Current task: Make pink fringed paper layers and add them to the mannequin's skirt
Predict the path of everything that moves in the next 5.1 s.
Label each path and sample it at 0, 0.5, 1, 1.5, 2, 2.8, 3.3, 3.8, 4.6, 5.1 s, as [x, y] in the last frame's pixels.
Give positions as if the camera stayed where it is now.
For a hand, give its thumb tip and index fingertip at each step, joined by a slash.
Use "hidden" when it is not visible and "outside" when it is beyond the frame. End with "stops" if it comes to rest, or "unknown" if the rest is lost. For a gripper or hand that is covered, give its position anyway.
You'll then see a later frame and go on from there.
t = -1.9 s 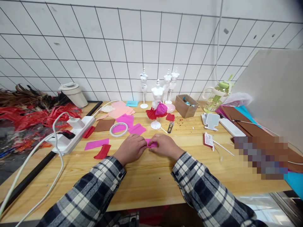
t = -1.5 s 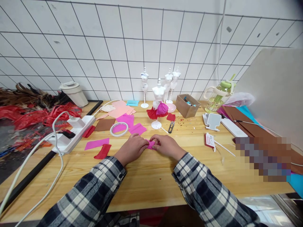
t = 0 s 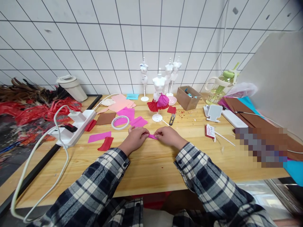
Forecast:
folded pink paper strip: [152, 136] [153, 138] [154, 137] [152, 135] [149, 132] [151, 133] [152, 135] [152, 137] [154, 136] [152, 124]
left hand: [147, 134]/[148, 136] [150, 136]/[151, 137] [151, 138]/[152, 139] [149, 135]/[150, 136] [146, 131]/[145, 128] [148, 133]/[149, 135] [149, 135]/[151, 138] [147, 135]/[150, 136] [151, 136]/[153, 138] [146, 122]/[148, 123]
right hand: [156, 137]/[155, 138] [156, 137]/[154, 132] [154, 139]/[155, 137] [154, 136]/[154, 136] [155, 132]/[154, 133] [155, 133]/[154, 134] [156, 134]/[155, 136] [158, 135]/[155, 135] [155, 138]/[155, 136] [153, 128]/[153, 128]

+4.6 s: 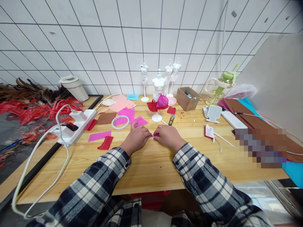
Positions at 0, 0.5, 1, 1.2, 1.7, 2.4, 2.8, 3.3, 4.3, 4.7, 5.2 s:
folded pink paper strip: [154, 136] [151, 124] [148, 124] [148, 124] [144, 123] [140, 122] [137, 120] [134, 121] [137, 123] stops
small metal snips: [171, 120] [171, 120] [171, 120] [171, 120] [169, 122] [193, 113] [181, 120] [151, 130] [147, 134] stops
small red paper square: [171, 110] [171, 110] [171, 110] [171, 110] [171, 110] [191, 98] [197, 113] stops
left hand: [150, 136]/[152, 138] [145, 122]/[148, 123] [151, 126]/[150, 126] [151, 127]/[150, 125] [149, 128]/[146, 125] [145, 125]/[141, 123] [142, 124]/[138, 123] [140, 124]/[136, 123] [143, 126]/[140, 125] stops
right hand: [154, 138]/[155, 136] [152, 128]/[153, 128] [149, 131]/[151, 131] [150, 131]/[151, 132] [163, 122]/[163, 123] [192, 109]/[194, 109] [178, 116]/[182, 107] [150, 128]/[148, 134] [145, 130]/[147, 138] stops

